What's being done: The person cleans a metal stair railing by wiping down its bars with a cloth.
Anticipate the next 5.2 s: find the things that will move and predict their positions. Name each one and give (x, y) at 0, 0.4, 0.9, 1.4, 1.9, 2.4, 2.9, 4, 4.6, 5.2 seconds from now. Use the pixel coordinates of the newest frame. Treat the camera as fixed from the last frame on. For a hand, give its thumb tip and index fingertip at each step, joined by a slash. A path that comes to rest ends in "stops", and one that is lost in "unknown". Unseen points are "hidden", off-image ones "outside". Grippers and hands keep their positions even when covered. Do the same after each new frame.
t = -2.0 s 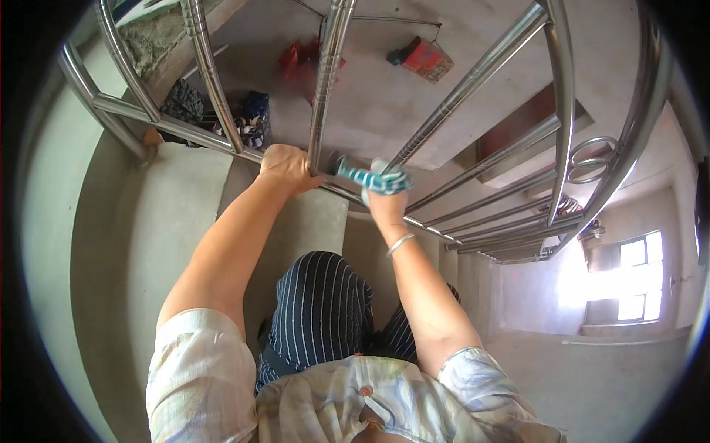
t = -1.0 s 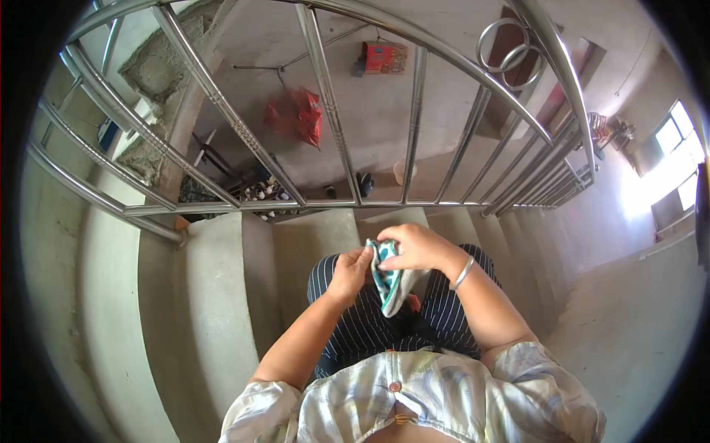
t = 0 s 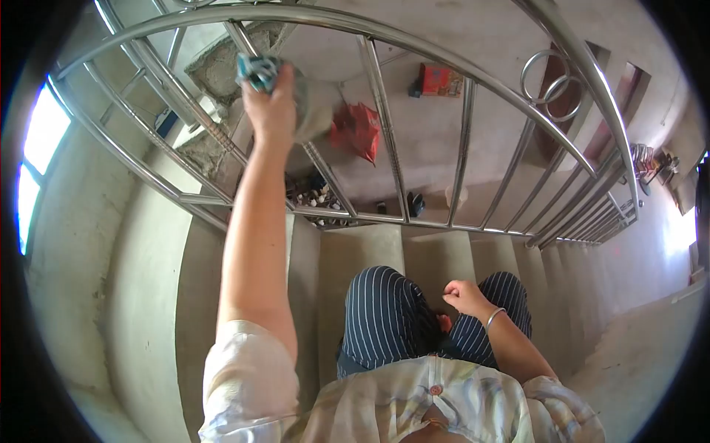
teal and white patterned cloth: (280, 91) (328, 180) (309, 141) (195, 148) (220, 125) (203, 113) (231, 170) (166, 131) (232, 193) (242, 202)
left hand: (290, 71)/(273, 71) (333, 158)/(323, 151) (310, 119)/(302, 115) (188, 137)/(187, 135) (214, 100)/(208, 102) (209, 87)/(201, 92) (232, 153)/(222, 150) (160, 112)/(154, 121) (220, 176)/(210, 180) (258, 216)/(261, 211)

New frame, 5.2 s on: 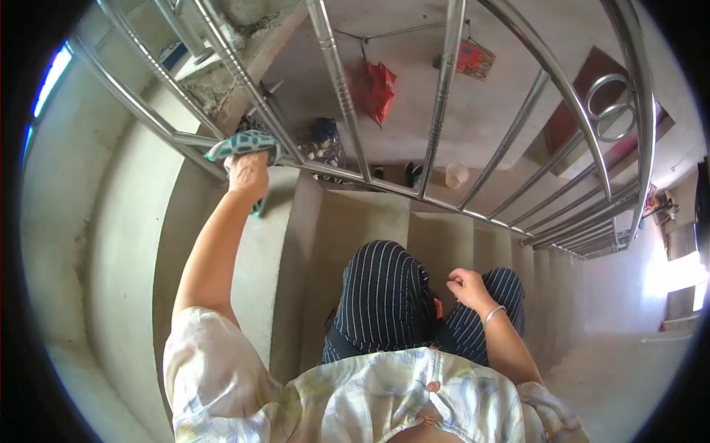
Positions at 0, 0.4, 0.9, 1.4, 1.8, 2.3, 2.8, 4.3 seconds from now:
teal and white patterned cloth: (246, 148) (272, 166) (238, 33) (309, 178) (325, 165) (334, 160) (346, 78) (353, 89)
left hand: (262, 166)/(266, 161) (290, 180)/(289, 174) outside (298, 169)/(288, 157) (334, 183)/(340, 169) (319, 137)/(317, 133) (353, 80)/(332, 51) (344, 88)/(340, 67)

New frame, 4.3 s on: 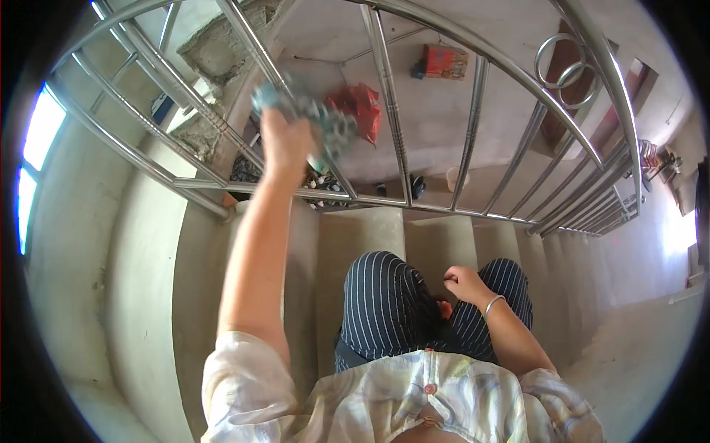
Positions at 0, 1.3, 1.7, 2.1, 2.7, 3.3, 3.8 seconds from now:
teal and white patterned cloth: (311, 119) (410, 145) (409, 187) (399, 88) (408, 202) (400, 115) (436, 230)
left hand: (302, 119)/(296, 102) (411, 135)/(397, 125) (408, 183)/(399, 176) (402, 78)/(391, 71) (409, 193)/(398, 187) (405, 104)/(395, 95) (433, 229)/(428, 225)
right hand: (445, 283)/(445, 279) (448, 283)/(448, 280) (453, 300)/(442, 284) outside (475, 299)/(475, 292) (471, 298)/(471, 292) (450, 271)/(455, 249)

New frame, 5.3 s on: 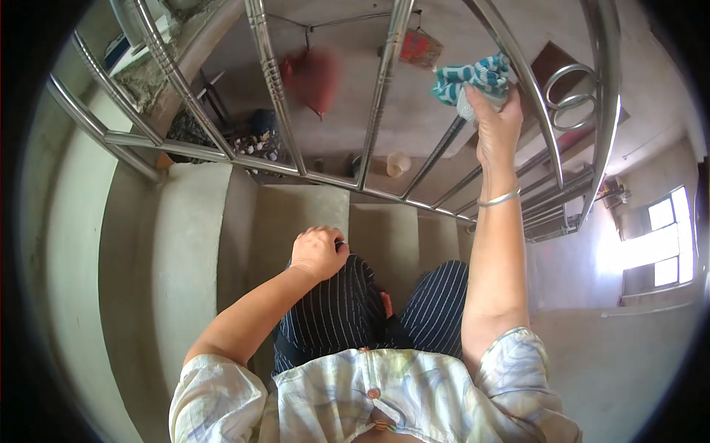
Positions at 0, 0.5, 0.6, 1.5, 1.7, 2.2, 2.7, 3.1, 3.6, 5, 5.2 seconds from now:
teal and white patterned cloth: (472, 83) (414, 183) (415, 174) (419, 192) (495, 170) (492, 169) (506, 130) (450, 188) (500, 135) (473, 133) (460, 80)
right hand: (470, 87)/(489, 75) (406, 177)/(421, 174) (406, 178)/(419, 174) (414, 188)/(419, 187) (492, 167)/(500, 162) (495, 164)/(498, 160) (503, 131)/(510, 125) (445, 187)/(451, 185) (497, 135)/(505, 132) (475, 140)/(476, 131) (463, 92)/(471, 84)

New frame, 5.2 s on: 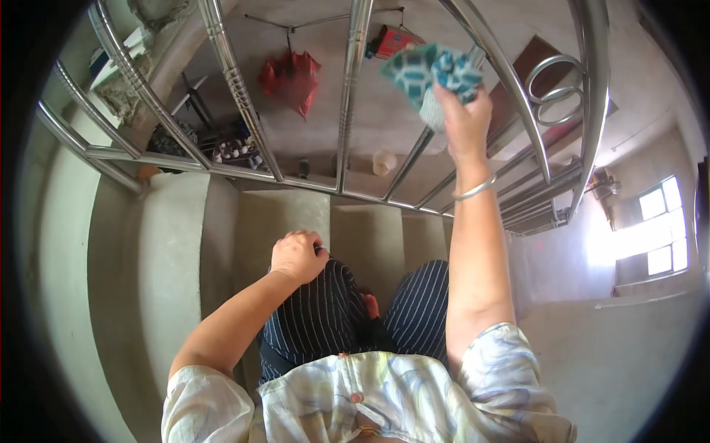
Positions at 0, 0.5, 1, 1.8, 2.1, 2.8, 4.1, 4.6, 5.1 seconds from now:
teal and white patterned cloth: (433, 78) (392, 175) (410, 124) (362, 10) (326, 102) (322, 23) (331, 164) (260, 39) (231, 110)
right hand: (436, 90)/(445, 81) (389, 180)/(395, 174) (411, 130)/(421, 121) (363, 38)/(358, 21) (328, 107)/(337, 93) (329, 18)/(328, 15) (331, 172)/(341, 169) (257, 42)/(261, 32) (235, 119)/(240, 115)

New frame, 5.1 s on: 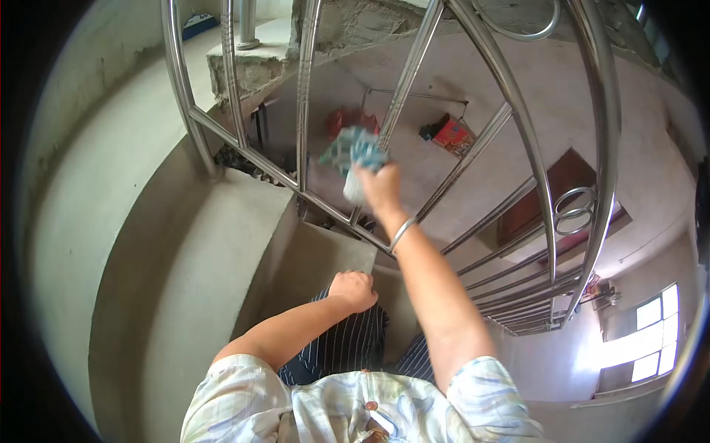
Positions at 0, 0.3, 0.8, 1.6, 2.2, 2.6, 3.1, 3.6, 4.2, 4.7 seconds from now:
teal and white patterned cloth: (355, 156) (348, 194) (380, 90) (375, 235) outside outside (321, 17) (309, 113) (312, 140) outside
left hand: (372, 293)/(365, 288) (371, 293)/(364, 287) (370, 292)/(365, 288) (372, 268)/(361, 252) outside outside (335, 14)/(319, 10) (322, 108)/(316, 98) (315, 132)/(306, 120) outside
right hand: (356, 165)/(359, 163) (346, 199)/(352, 198) (374, 88)/(376, 85) (377, 248)/(371, 244) (405, 298)/(402, 289) (401, 325)/(400, 318) (392, 330)/(393, 321) (442, 326)/(446, 322) (436, 328)/(440, 327) (435, 327)/(439, 326)

